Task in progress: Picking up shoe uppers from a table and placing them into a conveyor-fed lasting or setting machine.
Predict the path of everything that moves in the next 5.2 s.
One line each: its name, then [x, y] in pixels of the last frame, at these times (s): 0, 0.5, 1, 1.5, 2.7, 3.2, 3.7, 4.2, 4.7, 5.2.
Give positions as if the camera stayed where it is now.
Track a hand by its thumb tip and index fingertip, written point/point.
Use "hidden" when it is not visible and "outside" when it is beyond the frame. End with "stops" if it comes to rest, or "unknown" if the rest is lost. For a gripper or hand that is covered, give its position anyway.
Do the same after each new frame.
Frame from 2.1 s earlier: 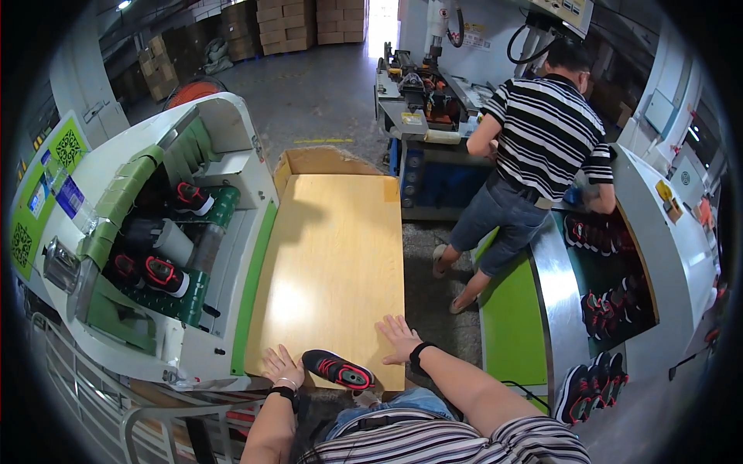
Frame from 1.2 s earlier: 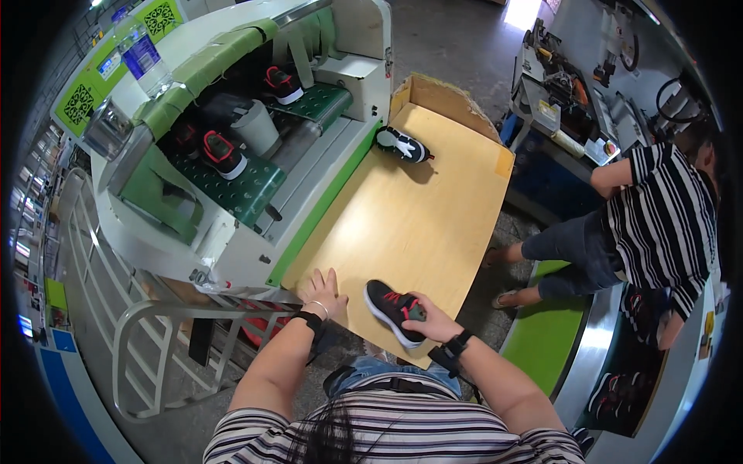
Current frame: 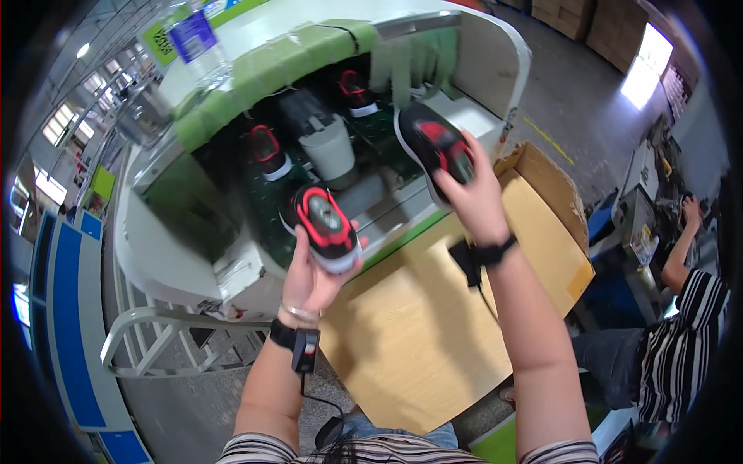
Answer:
black and red sneaker: [435, 148] [372, 115] [372, 115] [372, 115] [372, 115] [372, 115] hidden hidden hidden hidden
black and red sneaker: [322, 226] [254, 217] [254, 217] [254, 217] [254, 217] [254, 217] [254, 217] hidden hidden hidden
black and red sneaker: hidden hidden [627, 243] [627, 243] [531, 232] [416, 386] [398, 406] [401, 409] [404, 403] [405, 404]
black and red sneaker: hidden hidden hidden hidden hidden hidden hidden [595, 344] [595, 344] [413, 279]
left hand: [294, 229]/[339, 217] [363, 318]/[363, 297] unknown
right hand: [440, 178]/[463, 139] [418, 369]/[435, 333] [416, 420]/[442, 385] [414, 421]/[440, 385] [516, 235]/[542, 227] [429, 394]/[433, 367] [413, 402]/[437, 382] [420, 406]/[443, 386] [418, 404]/[442, 384] [414, 407]/[434, 385]

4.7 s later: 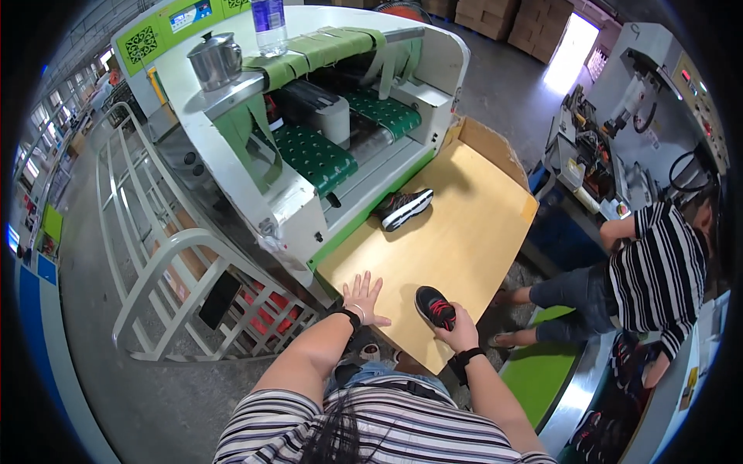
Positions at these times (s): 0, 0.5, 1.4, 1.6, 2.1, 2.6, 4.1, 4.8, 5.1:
black and red sneaker: [435, 309] [438, 306] [445, 296] [452, 290] [453, 295] [455, 294] [477, 271] [476, 270] [436, 134]
black and red sneaker: [404, 209] [406, 214] [420, 311] stops
black and red sneaker: hidden hidden hidden hidden hidden [574, 187] [467, 153] [430, 205] [334, 170]
right hand: [438, 330]/[451, 305] [436, 333]/[446, 306] [443, 309]/[462, 291] [442, 308]/[455, 291] [432, 308]/[452, 293] [434, 309]/[454, 292] [457, 309]/[473, 289] [467, 308]/[486, 282] [435, 175]/[452, 150]

